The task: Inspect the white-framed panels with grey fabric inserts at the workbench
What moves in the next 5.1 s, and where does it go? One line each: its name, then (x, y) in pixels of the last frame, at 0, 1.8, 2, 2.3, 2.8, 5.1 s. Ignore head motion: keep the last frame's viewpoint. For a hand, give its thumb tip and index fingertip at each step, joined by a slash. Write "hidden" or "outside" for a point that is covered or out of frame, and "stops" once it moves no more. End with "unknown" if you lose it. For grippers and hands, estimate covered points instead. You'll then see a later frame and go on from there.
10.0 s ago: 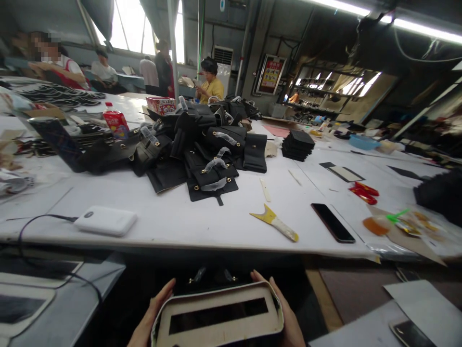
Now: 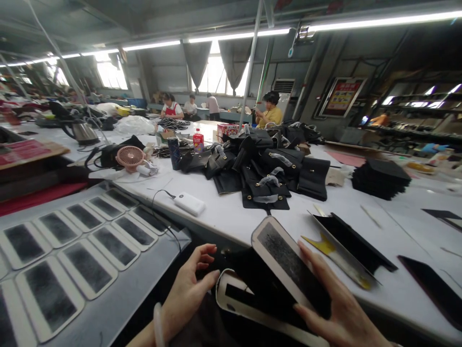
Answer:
white-framed panel with grey insert: (290, 267) (246, 301) (246, 301) (247, 296) (246, 296) (235, 292)
black bag body with cream-edged base: (256, 307) (243, 310) (243, 310) (244, 310) (245, 315) (231, 301)
left hand: (216, 270)/(215, 250) (214, 264)/(232, 270) (215, 264)/(231, 268) (218, 263)/(233, 268) (217, 301)/(214, 296) (216, 270)/(228, 278)

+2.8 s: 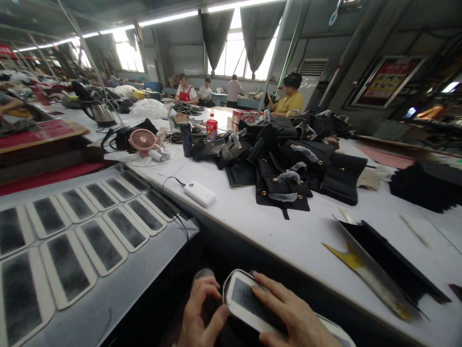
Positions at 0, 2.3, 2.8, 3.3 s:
white-framed panel with grey insert: (256, 305) (243, 297) (240, 301) (241, 303)
black bag body with cream-edged base: (253, 323) (238, 303) (236, 309) (236, 311)
left hand: (224, 306)/(220, 299) (224, 271)/(237, 281) (224, 276)/(237, 287) (228, 277)/(242, 280)
right hand: (267, 339)/(252, 289) (239, 313)/(232, 289) (235, 312)/(228, 293) (234, 315)/(228, 293)

